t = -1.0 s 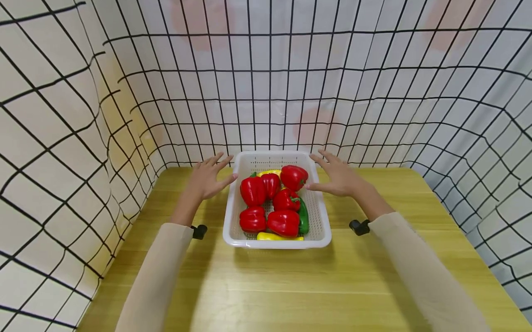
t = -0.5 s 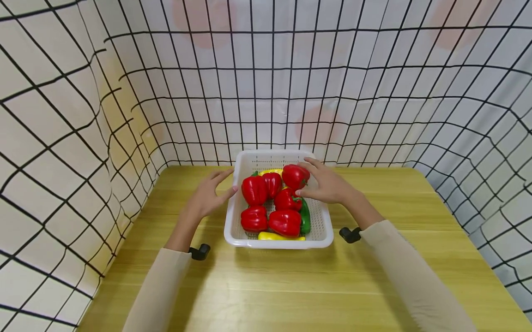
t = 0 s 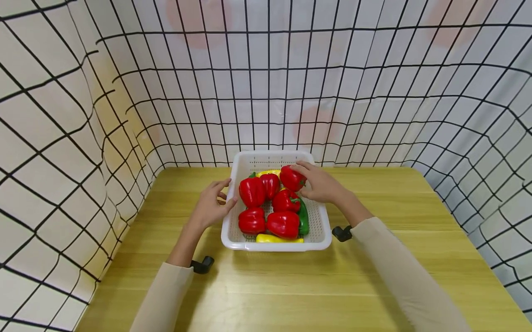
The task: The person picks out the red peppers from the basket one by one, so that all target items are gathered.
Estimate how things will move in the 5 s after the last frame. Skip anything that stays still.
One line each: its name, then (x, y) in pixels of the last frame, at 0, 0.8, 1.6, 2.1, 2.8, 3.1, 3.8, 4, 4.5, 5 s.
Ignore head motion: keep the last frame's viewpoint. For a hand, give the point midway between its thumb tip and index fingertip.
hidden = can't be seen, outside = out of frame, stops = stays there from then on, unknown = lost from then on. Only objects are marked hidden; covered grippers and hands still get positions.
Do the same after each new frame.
red bell pepper: (292, 178) (290, 179) (297, 177) (305, 175) (329, 169) (339, 172) (338, 179) stops
right hand: (298, 179) (292, 182) (296, 178) (305, 176) (332, 168) (343, 169) (344, 174) stops

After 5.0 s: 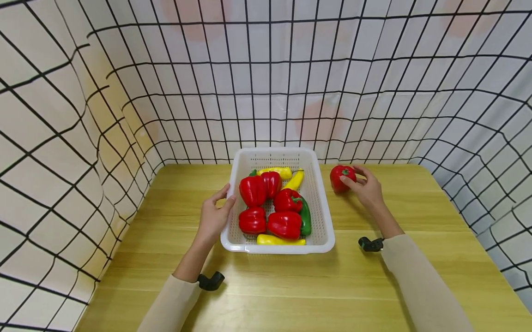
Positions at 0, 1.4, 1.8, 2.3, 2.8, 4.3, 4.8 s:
red bell pepper: (288, 200) (288, 200) (288, 200) (285, 200) (283, 199) (289, 187) (304, 181)
right hand: (352, 170) (295, 177) (285, 184) (282, 196) (281, 198) (289, 184) (305, 177)

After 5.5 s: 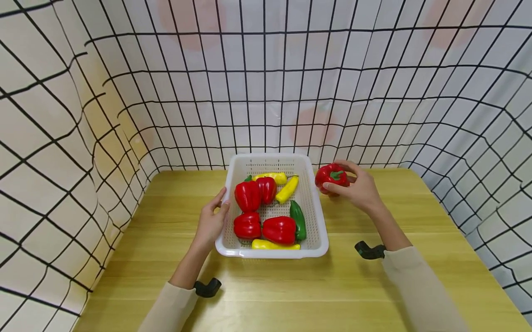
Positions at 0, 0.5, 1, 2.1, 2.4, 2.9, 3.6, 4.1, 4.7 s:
red bell pepper: (332, 178) (354, 175) (366, 181) (359, 184) stops
right hand: (333, 171) (357, 170) (369, 174) (362, 181) (362, 182) (364, 171) (323, 176) (292, 189) (271, 210)

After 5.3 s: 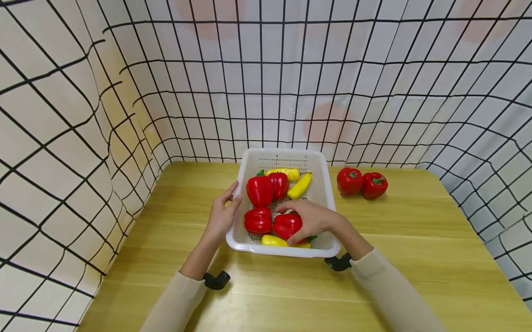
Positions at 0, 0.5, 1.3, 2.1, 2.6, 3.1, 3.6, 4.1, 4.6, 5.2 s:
red bell pepper: (288, 226) (287, 221) (286, 209) (299, 197) (318, 191) (345, 187) (361, 193) (359, 200) stops
right hand: (284, 228) (286, 223) (285, 208) (298, 196) (318, 189) (344, 184) (360, 190) (360, 197) stops

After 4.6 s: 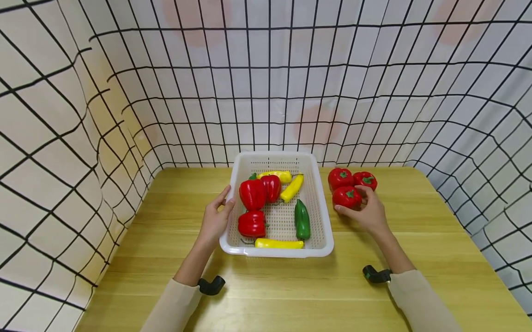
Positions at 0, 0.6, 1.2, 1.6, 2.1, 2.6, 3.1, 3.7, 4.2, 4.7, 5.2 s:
right hand: (351, 195) (350, 196) (357, 187) (348, 178) (320, 167) (299, 160) (283, 166) (278, 173) (277, 178) (276, 185) (278, 186)

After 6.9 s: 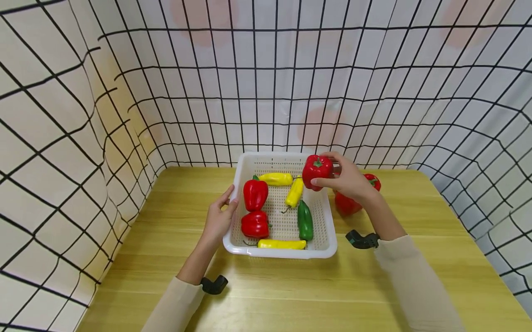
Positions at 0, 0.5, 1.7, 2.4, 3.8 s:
red bell pepper: (318, 172) (345, 171) (395, 189) (382, 204) (378, 205)
right hand: (321, 168) (348, 167) (397, 184) (386, 199) (387, 195)

